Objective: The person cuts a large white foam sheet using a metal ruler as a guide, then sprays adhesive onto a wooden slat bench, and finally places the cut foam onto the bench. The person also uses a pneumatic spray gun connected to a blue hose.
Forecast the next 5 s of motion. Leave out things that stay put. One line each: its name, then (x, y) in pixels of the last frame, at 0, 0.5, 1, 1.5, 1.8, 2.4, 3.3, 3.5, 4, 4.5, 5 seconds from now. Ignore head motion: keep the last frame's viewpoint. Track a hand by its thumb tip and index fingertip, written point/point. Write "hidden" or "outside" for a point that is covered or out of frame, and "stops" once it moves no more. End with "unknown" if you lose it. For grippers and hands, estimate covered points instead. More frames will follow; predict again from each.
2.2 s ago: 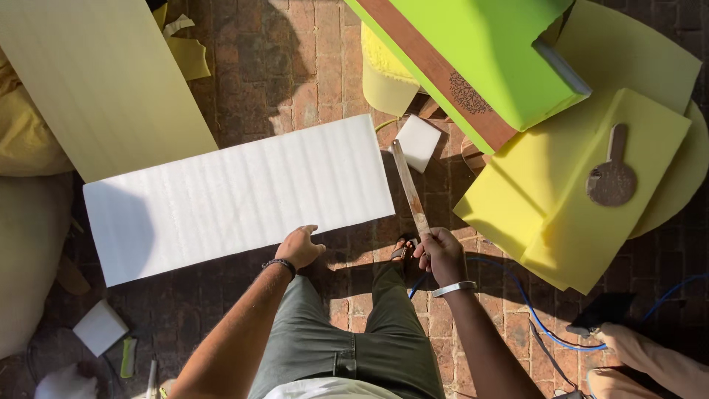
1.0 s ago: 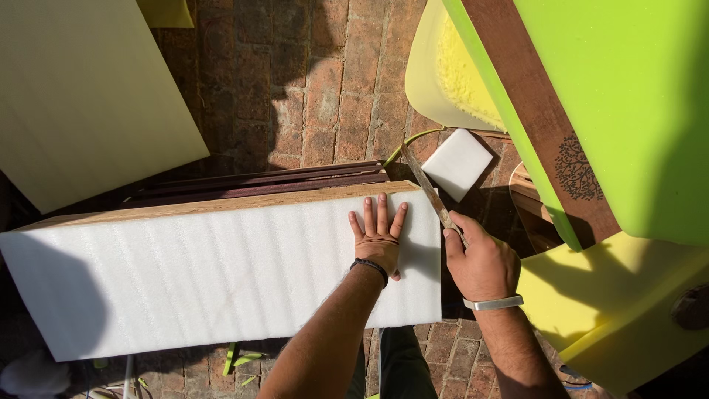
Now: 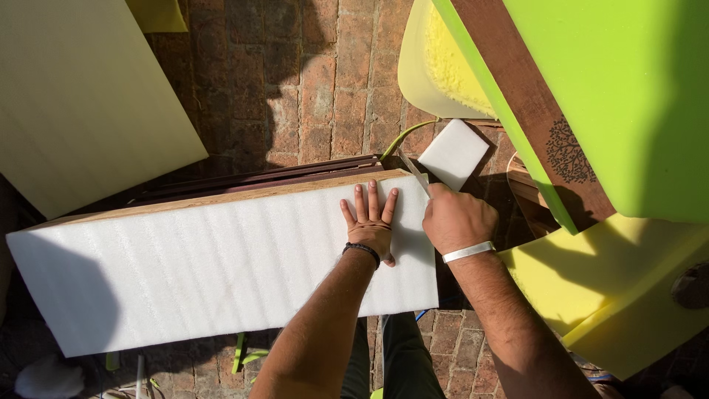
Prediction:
long metal knife blade: (415, 174) (411, 169) (407, 167) (424, 197) (423, 205) (436, 241) (435, 283) (435, 291) (437, 302) (440, 319) (458, 330)
thin white foam offcut: hidden hidden hidden hidden hidden (435, 268) (435, 268) (442, 269) (439, 227) (422, 200) (434, 262)
left hand: (391, 269)/(394, 192) (390, 267)/(393, 190) (391, 268)/(393, 190) (391, 267)/(393, 189) (392, 269)/(393, 189) (399, 279)/(410, 215) (402, 279)/(409, 221) (402, 280)/(409, 222) (406, 287)/(408, 238) stops
right hand: (432, 203)/(435, 193) (426, 192)/(427, 184) (423, 182)/(423, 175) (429, 216)/(430, 206) (424, 217)/(424, 210) (441, 264)/(451, 242) (424, 271)/(424, 265) (447, 324)/(446, 308) (451, 335)/(449, 319) (449, 346)/(449, 329) (467, 354)/(471, 341)

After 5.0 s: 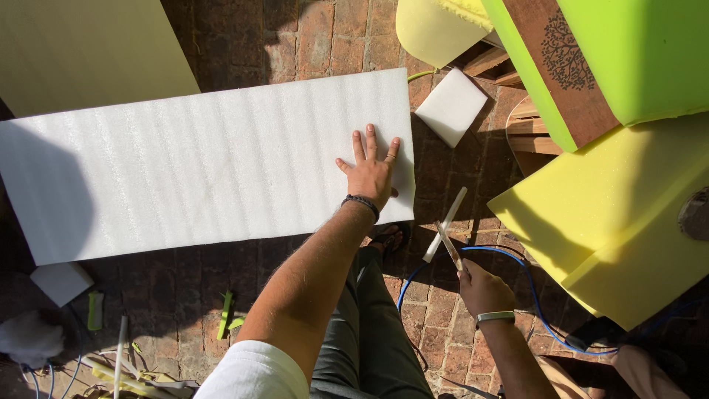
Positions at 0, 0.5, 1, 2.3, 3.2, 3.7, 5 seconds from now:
long metal knife blade: (450, 248) (382, 179) (132, 203) outside outside (3, 237) (53, 225)
wide white foam strip: hidden hidden hidden hidden hidden (54, 241) (78, 235)
left hand: (394, 192)/(398, 139) (278, 244)/(262, 214) (157, 247)/(136, 234) (31, 233)/(31, 233) (29, 233)/(37, 233) (55, 236)/(53, 252) (89, 232)/(84, 238)
right hand: (459, 270)/(463, 260) (419, 233)/(421, 239) (182, 248)/(192, 246) outside outside (1, 231)/(11, 225) (58, 220)/(64, 212)

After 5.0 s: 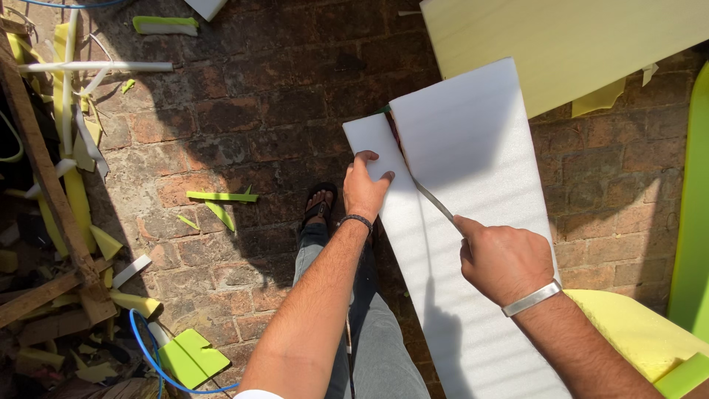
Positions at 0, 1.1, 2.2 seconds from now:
long metal knife blade: (436, 204) (436, 253) (454, 297)
wide white foam strip: (379, 155) (384, 197) (403, 241)
left hand: (390, 176)/(373, 158) (417, 240)/(394, 212) (433, 290)/(413, 266)
right hand: (467, 244)/(460, 223) (456, 271)/(449, 256) (472, 313)/(462, 301)

